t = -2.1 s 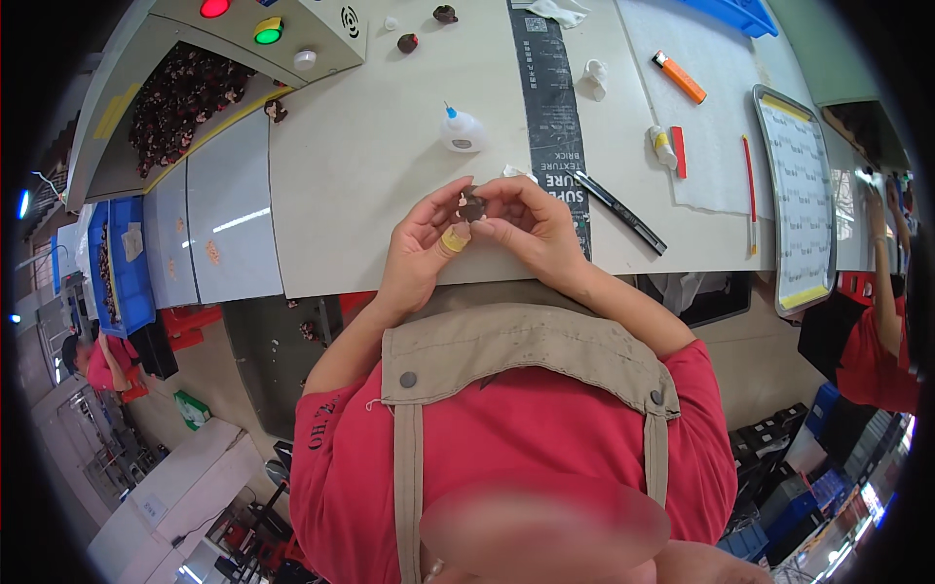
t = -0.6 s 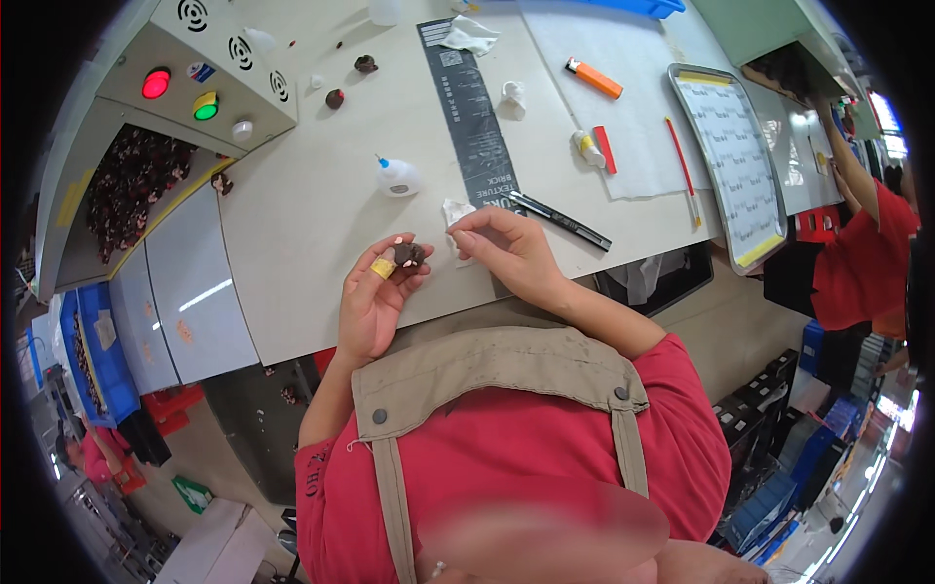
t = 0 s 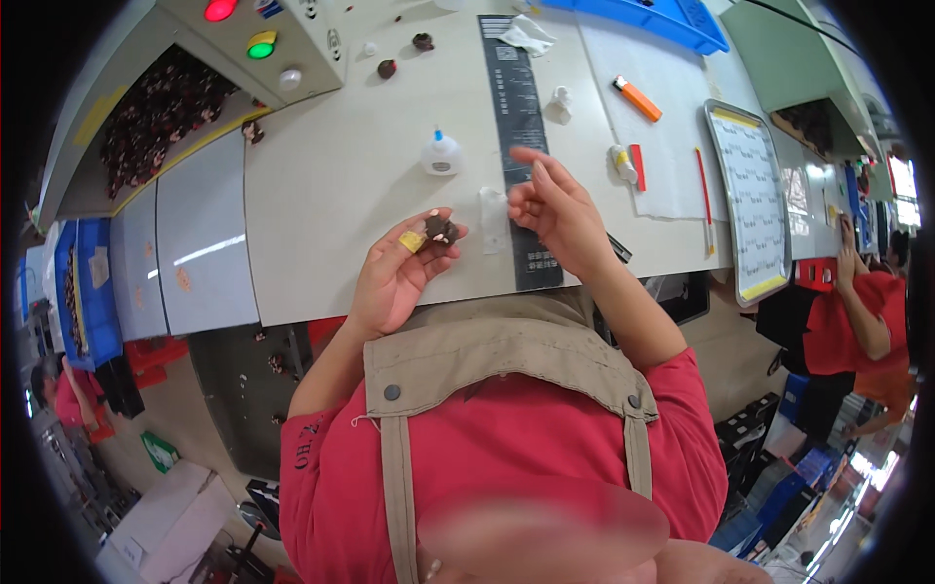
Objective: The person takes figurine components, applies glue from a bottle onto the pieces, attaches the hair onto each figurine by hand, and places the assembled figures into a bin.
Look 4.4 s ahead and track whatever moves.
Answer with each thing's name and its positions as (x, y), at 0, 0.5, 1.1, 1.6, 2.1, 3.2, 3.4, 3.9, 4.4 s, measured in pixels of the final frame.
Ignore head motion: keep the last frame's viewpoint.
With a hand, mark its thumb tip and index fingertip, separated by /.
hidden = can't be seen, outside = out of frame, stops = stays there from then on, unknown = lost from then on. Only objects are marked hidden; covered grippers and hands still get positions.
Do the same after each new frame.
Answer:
small brown-haired figurine: (440, 229) (427, 233) (441, 231) (441, 230) (441, 230) (440, 233) (440, 231) (438, 229) (417, 227)
white glue bottle with blue nozzle: (441, 155) (441, 155) (495, 147) (496, 148) (496, 148) (502, 156) (492, 181) (501, 134) (429, 115)
left hand: (413, 228)/(442, 211) (411, 242)/(428, 214) (425, 239)/(440, 213) (429, 240)/(447, 215) (427, 238)/(445, 215) (428, 238)/(444, 216) (424, 237)/(442, 217) (421, 239)/(437, 218) (396, 231)/(417, 204)
right hand: (543, 169)/(514, 157) (477, 128)/(442, 133) (507, 138)/(500, 119) (503, 146)/(505, 118) (500, 149)/(507, 117) (492, 176)/(523, 118) (475, 213)/(513, 151) (498, 139)/(510, 111) (443, 95)/(424, 107)

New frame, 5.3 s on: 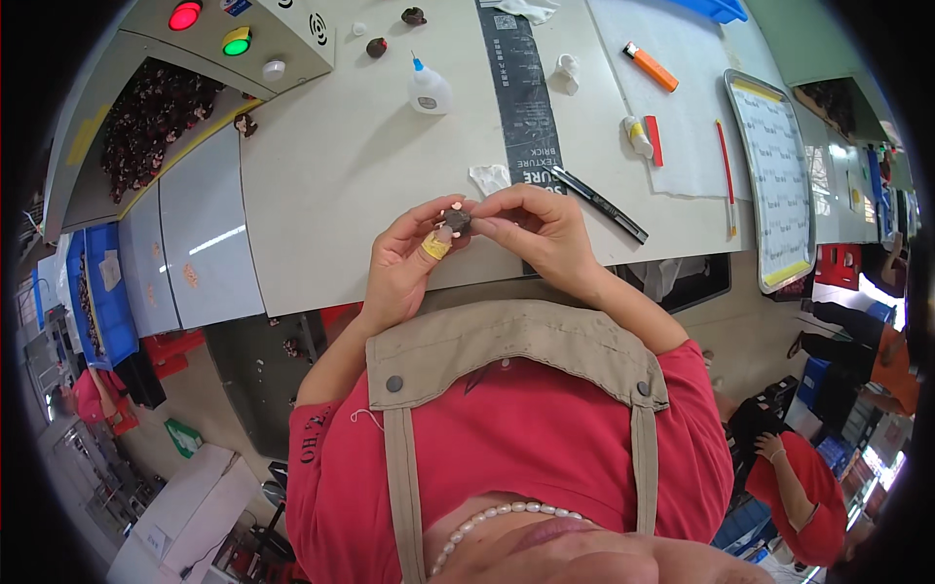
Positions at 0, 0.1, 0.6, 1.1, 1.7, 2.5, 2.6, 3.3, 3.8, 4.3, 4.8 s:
crumpled white tissue: (489, 181) (489, 181) (497, 195) (495, 221) (499, 226) (488, 193) stops
right hand: (484, 225)/(479, 211) (485, 225)/(480, 211) (518, 192)/(517, 180) (498, 217)/(499, 201) (502, 226)/(504, 214) (488, 229)/(485, 214) (488, 230)/(484, 216) (490, 233)/(487, 221) stops

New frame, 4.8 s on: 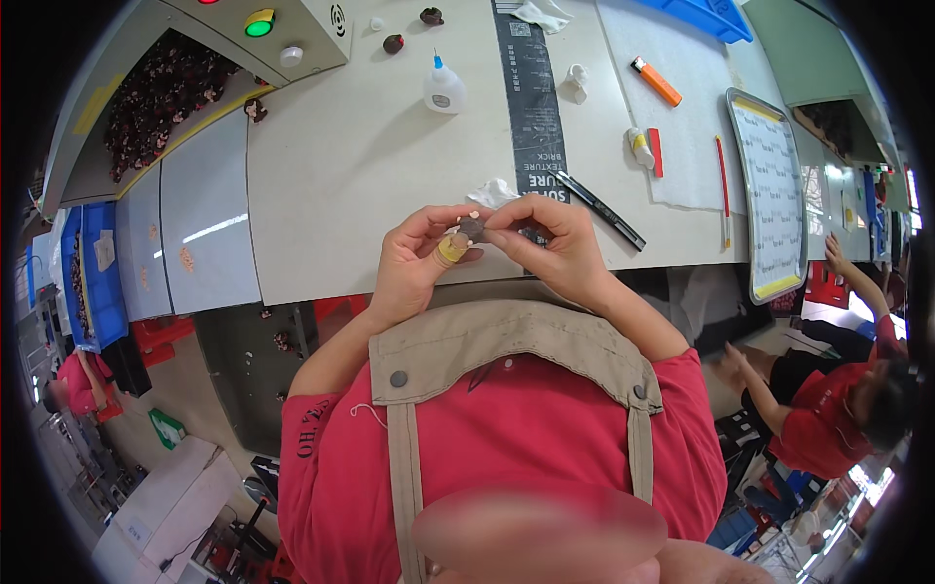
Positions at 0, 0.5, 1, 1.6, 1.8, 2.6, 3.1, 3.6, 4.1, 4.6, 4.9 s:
small brown-haired figurine: (470, 228) (468, 224) (455, 219) (457, 221) (458, 221) (461, 222) (468, 216) (494, 209) (463, 195) (459, 192) (447, 192)
right hand: (496, 238)/(496, 223) (496, 235)/(492, 223) (484, 230)/(484, 222) (485, 231)/(487, 226) (484, 232)/(487, 227) (486, 234)/(489, 229) (495, 229)/(498, 224) (513, 213)/(516, 207) (486, 194)/(489, 188) (480, 188)/(483, 180) (473, 186)/(474, 179)

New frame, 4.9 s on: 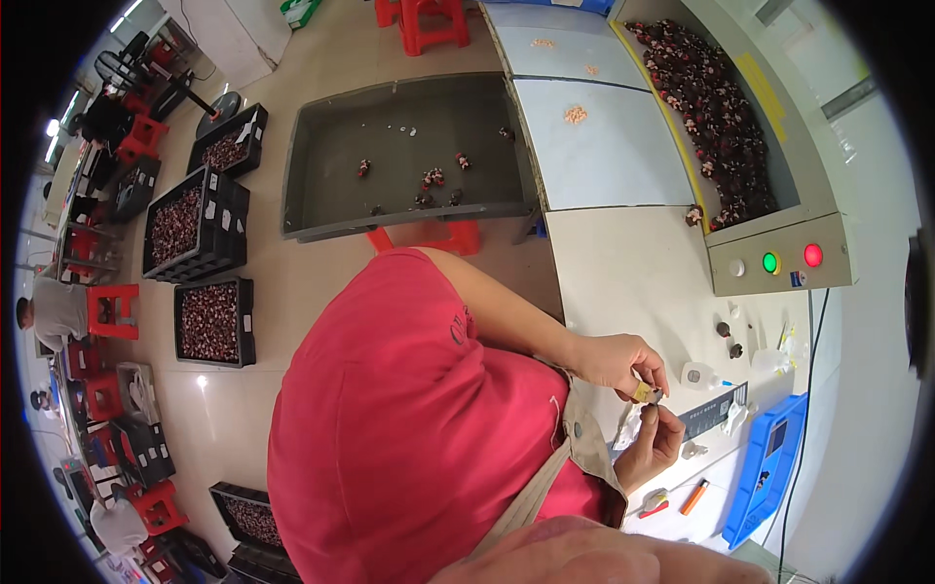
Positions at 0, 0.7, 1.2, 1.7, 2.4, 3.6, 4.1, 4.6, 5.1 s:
small brown-haired figurine: (653, 397) (656, 393) (657, 398) (656, 397) (645, 392) (645, 384) (637, 389) (634, 394) (639, 398)
left hand: (648, 402)/(660, 397) (652, 397)/(664, 393) (654, 402)/(664, 398) (653, 402)/(663, 398) (647, 390)/(657, 388) (639, 394)/(657, 383) (629, 398)/(651, 388) (623, 401)/(646, 391) (631, 406)/(647, 391)
right hand: (653, 412)/(657, 411) (656, 405)/(660, 405) (657, 412)/(660, 410) (656, 409)/(660, 411) (642, 408)/(649, 403) (639, 404)/(646, 398) (631, 407)/(637, 403) (633, 410)/(639, 404) (642, 409)/(648, 403)

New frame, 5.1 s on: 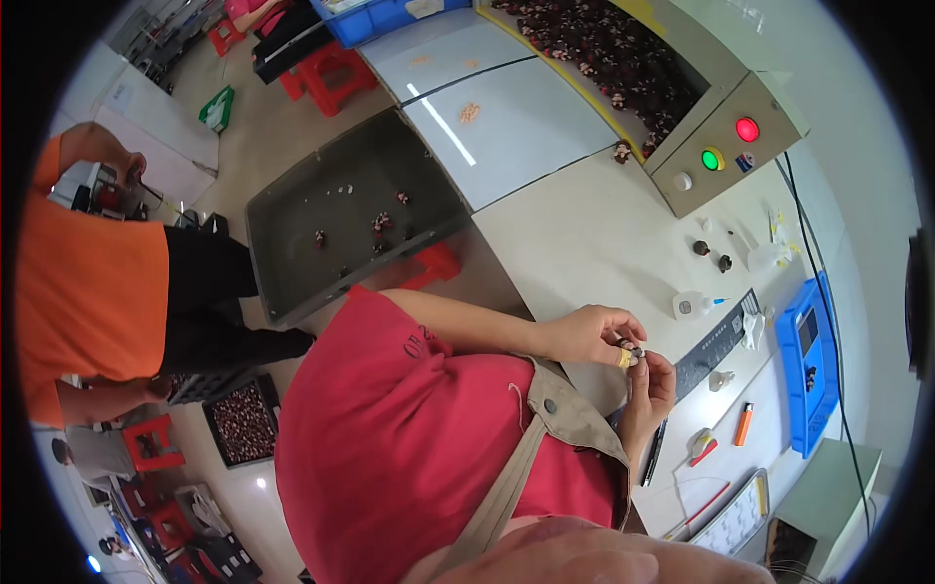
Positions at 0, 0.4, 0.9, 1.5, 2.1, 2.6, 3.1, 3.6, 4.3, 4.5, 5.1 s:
small brown-haired figurine: (634, 352) (627, 329) (610, 306) (627, 321) (623, 322) (626, 332) (631, 349) (647, 354) (655, 353) (663, 360) (667, 363)
left hand: (627, 364)/(640, 342) (621, 347)/(636, 311) (603, 333)/(626, 284) (609, 337)/(644, 285) (605, 337)/(639, 284) (609, 348)/(642, 294) (615, 361)/(650, 319) (605, 358)/(652, 319) (570, 275)/(577, 242) stops
right hand: (642, 362)/(647, 353) (641, 363)/(644, 358) (634, 398)/(630, 390) (631, 568)/(612, 555) (649, 534)/(629, 525) (641, 360)/(649, 344) (627, 362)/(647, 335) (638, 365)/(657, 338) (660, 358)/(668, 336) (667, 363)/(675, 344) (673, 364)/(678, 346)

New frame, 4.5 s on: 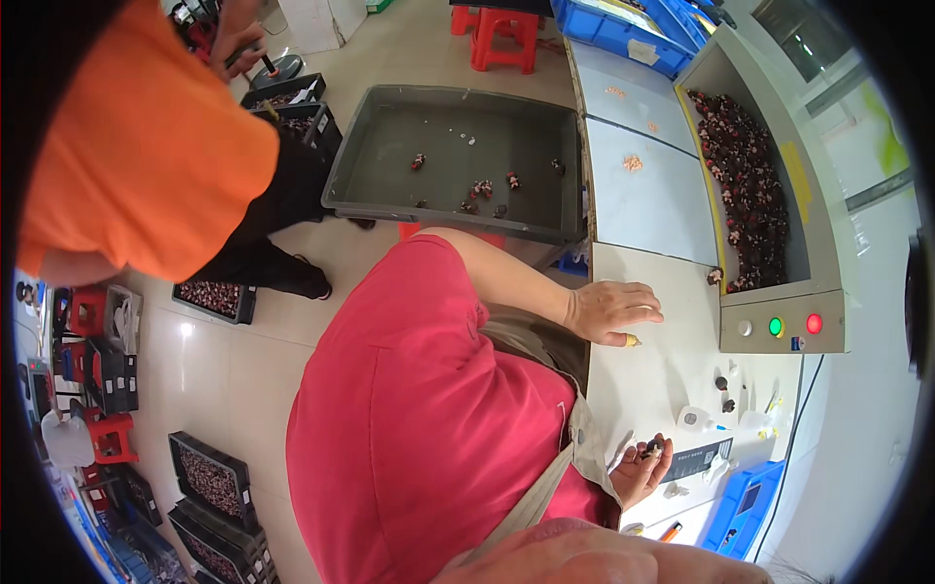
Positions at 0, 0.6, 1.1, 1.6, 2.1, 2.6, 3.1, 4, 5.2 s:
small brown-haired figurine: (653, 448) (652, 452) (652, 451) (645, 462) (654, 469) (654, 464) (648, 465) (634, 451) (619, 406)
left hand: (632, 339)/(659, 319) (632, 340)/(658, 318) (632, 339)/(659, 317) (355, 264)/(360, 246) (540, 381)/(547, 370) (549, 375)/(559, 366) (552, 394)/(560, 394) (632, 450)/(632, 448) (632, 399)/(631, 412)
right hand: (656, 451)/(668, 441) (657, 456)/(667, 445) (657, 454)/(667, 443) (651, 461)/(659, 451) (654, 470)/(670, 461) (655, 469)/(670, 459) (644, 465)/(665, 457) (615, 452)/(644, 445) (529, 554)/(520, 540)

